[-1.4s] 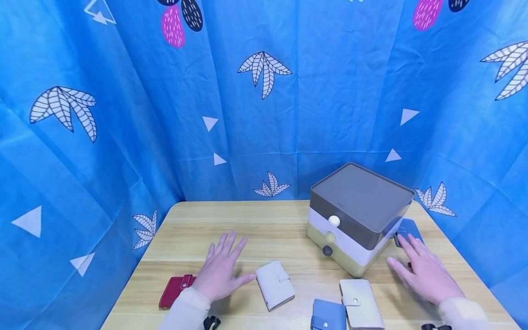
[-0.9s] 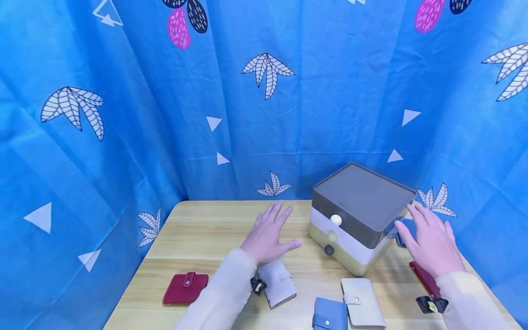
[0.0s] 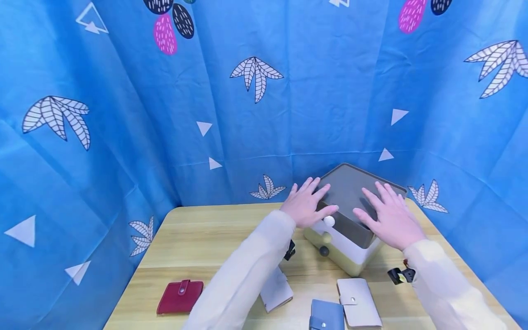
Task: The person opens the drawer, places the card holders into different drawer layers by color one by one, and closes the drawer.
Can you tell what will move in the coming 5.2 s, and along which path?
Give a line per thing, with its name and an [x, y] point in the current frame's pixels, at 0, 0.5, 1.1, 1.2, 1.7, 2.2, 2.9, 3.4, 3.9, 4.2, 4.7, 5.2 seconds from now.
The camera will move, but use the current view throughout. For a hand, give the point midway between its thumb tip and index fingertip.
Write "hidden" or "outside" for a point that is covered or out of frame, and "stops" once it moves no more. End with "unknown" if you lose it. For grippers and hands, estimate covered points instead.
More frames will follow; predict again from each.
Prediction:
three-tier plastic drawer unit: [355, 217] [354, 216] [352, 215] [349, 215] [330, 213] [313, 212] [299, 209] [298, 206] stops
dark gray drawer with white knob: [337, 221] [338, 221] [336, 222] [334, 221] [319, 220] [305, 219] [297, 217] [298, 213] stops
right hand: [358, 201] [354, 206] [351, 206] [348, 205] [330, 201] [312, 197] [299, 193] [296, 189] unknown

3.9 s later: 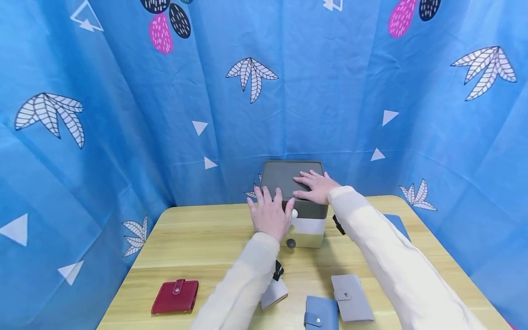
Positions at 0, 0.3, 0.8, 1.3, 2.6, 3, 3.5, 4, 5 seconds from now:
left hand: [282, 194] [283, 194] [278, 190] [275, 190] [274, 187] [274, 186] unknown

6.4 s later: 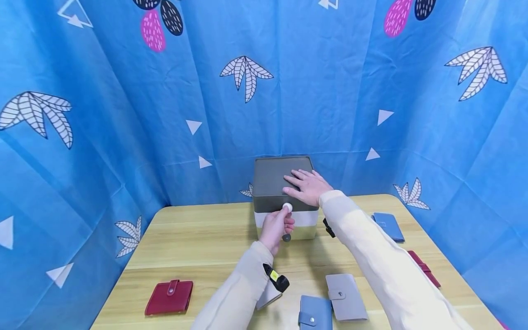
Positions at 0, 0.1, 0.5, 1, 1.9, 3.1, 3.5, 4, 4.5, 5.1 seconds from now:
dark gray drawer with white knob: [286, 204] [286, 204] [286, 203] [286, 203] [288, 209] [289, 217] [288, 218] [288, 219] [290, 221] [291, 224]
left hand: [288, 211] [287, 210] [288, 209] [288, 209] [290, 218] [291, 233] [291, 236] [291, 239] [291, 244] [294, 251]

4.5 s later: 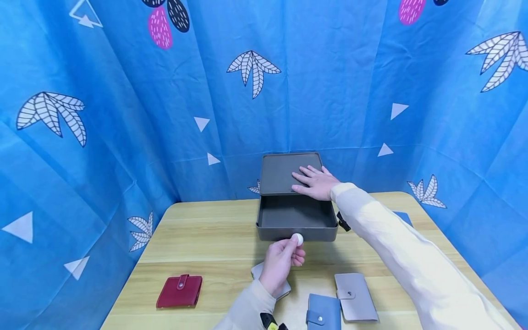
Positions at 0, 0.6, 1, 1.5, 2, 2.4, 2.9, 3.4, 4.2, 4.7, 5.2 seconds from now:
left hand: [298, 243] [301, 249] [301, 249] [301, 249] [299, 252] [278, 251] [244, 244] [226, 250] [194, 259] [190, 274] [188, 292]

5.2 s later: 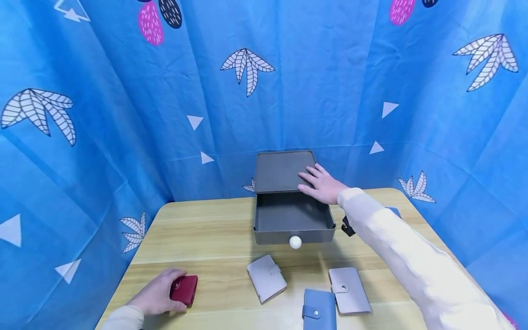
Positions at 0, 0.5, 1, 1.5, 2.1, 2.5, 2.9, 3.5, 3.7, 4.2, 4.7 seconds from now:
red card holder with snap: [177, 291] [177, 292] [186, 283] [209, 270] [214, 267] [213, 266] [213, 266] [213, 267] [213, 267] [211, 269] [206, 273]
left hand: [183, 292] [183, 294] [194, 286] [215, 272] [220, 267] [211, 263] [210, 265] [210, 267] [210, 267] [207, 268] [201, 272]

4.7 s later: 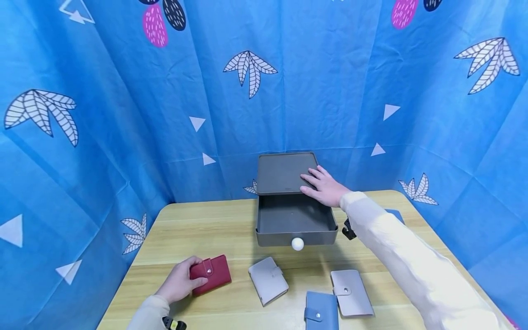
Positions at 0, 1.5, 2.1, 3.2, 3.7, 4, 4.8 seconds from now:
red card holder with snap: [210, 275] [216, 289] [218, 289] [217, 266] [219, 251] [224, 239] [249, 215]
left hand: [202, 274] [208, 283] [212, 278] [207, 261] [208, 245] [211, 235] [237, 210]

